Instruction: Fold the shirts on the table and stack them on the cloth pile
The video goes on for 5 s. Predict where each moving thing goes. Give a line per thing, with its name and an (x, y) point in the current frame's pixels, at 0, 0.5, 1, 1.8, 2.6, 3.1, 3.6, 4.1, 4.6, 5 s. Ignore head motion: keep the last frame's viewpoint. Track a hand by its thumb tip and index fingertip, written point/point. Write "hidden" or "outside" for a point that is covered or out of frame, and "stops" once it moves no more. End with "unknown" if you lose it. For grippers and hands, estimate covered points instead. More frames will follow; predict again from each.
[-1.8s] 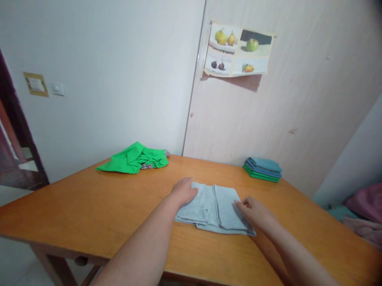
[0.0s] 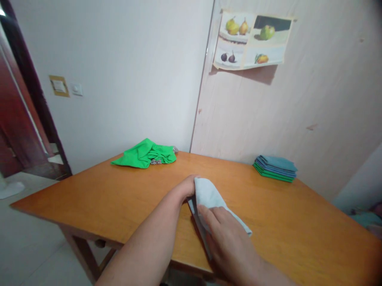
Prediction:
light gray shirt: (213, 202) (214, 207) (219, 208) (223, 203) (219, 201) (223, 203) (220, 203) (223, 214) stops
left hand: (206, 188)/(206, 190) (202, 176)/(202, 181) (201, 192)/(202, 189) (200, 185)/(199, 187) (205, 194)/(207, 191) (203, 195)/(206, 194) (209, 174)/(210, 178) (216, 195)/(215, 185) (222, 201)/(214, 187) (221, 200)/(213, 186)
right hand: (213, 232)/(199, 212) (213, 238)/(203, 232) (229, 239)/(219, 231) (212, 211)/(208, 201) (216, 216)/(212, 198) (224, 226)/(209, 206) (217, 227)/(212, 207) (263, 220)/(256, 214) (257, 213)/(252, 209) (249, 206)/(248, 209)

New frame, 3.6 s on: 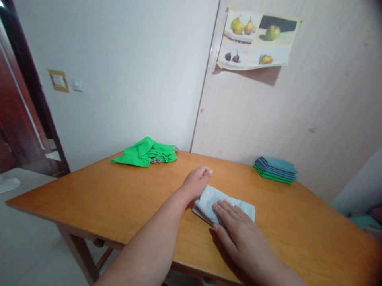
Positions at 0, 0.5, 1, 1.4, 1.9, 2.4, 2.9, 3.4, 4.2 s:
light gray shirt: (222, 203) (224, 214) (226, 214) (226, 213) (224, 214) (224, 215) stops
left hand: (211, 173)/(212, 177) (218, 195)/(216, 185) (223, 201)/(215, 187) (222, 200)/(214, 186) (221, 201)/(213, 187) (221, 201)/(214, 188) stops
right hand: (219, 227)/(214, 208) (264, 221)/(257, 215) (258, 214)/(253, 210) (251, 207)/(249, 209) (250, 210)/(240, 202) (246, 209)/(245, 211) (251, 204)/(249, 204) (249, 209)/(244, 206) (258, 211)/(256, 214)

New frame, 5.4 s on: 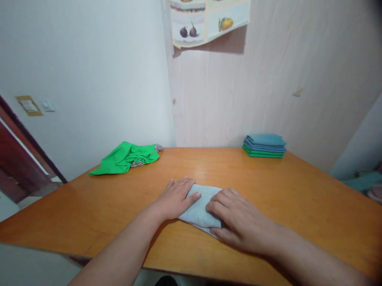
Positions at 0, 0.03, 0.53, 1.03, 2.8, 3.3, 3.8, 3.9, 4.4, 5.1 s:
light gray shirt: (203, 207) (202, 207) (204, 209) (199, 212) (198, 223) (198, 219) (203, 220) (204, 220) (205, 222) (211, 225)
left hand: (200, 195)/(196, 182) (200, 195)/(196, 182) (201, 196)/(197, 182) (196, 191)/(196, 181) (184, 211)/(188, 201) (183, 204)/(185, 205) (182, 203)/(186, 203) (182, 203)/(186, 202) (179, 194)/(185, 188) (198, 222)/(201, 203)
right hand: (214, 233)/(212, 220) (214, 230)/(211, 221) (220, 222)/(223, 228) (197, 201)/(203, 183) unknown

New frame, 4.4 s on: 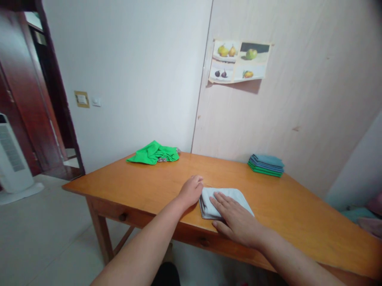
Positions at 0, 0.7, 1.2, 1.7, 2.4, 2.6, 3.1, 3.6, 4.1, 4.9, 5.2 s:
left hand: (202, 184)/(205, 181) (218, 202)/(219, 192) (225, 205)/(220, 191) (225, 207)/(220, 193) (226, 220)/(231, 214) (211, 209)/(219, 202) (198, 214)/(205, 208) (204, 212)/(203, 197) (201, 211)/(200, 197) (218, 223)/(219, 216) (224, 215)/(225, 207)
right hand: (216, 224)/(211, 199) (259, 207)/(252, 201) (227, 196)/(226, 187) (225, 201)/(225, 191) (260, 212)/(254, 205) (255, 220)/(249, 210) (240, 222)/(232, 210) (238, 219)/(232, 211) (238, 219)/(232, 211) (242, 216)/(241, 218) (245, 210)/(242, 210)

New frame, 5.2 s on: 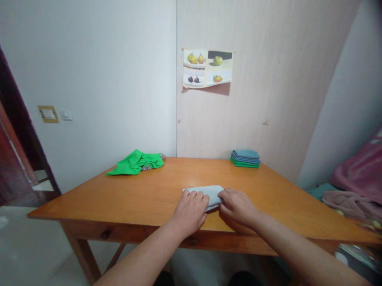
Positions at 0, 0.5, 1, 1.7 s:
light gray shirt: (207, 195) (214, 190) (216, 191) (227, 183)
left hand: (207, 213)/(207, 205) (210, 202)/(210, 202) (189, 183)/(188, 182) (207, 180)/(207, 179)
right hand: (225, 204)/(223, 205) (218, 198)/(215, 201) (224, 192)/(224, 187) (235, 184)/(235, 181)

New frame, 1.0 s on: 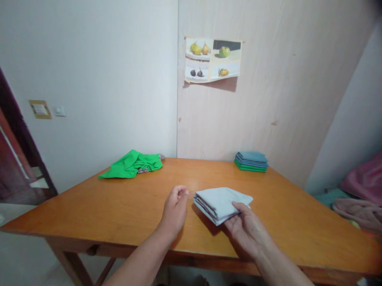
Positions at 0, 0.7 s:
light gray shirt: (221, 203) (234, 193)
left hand: (189, 193)/(189, 192) (210, 188)/(210, 187)
right hand: (230, 204)/(230, 197) (242, 195)/(243, 191)

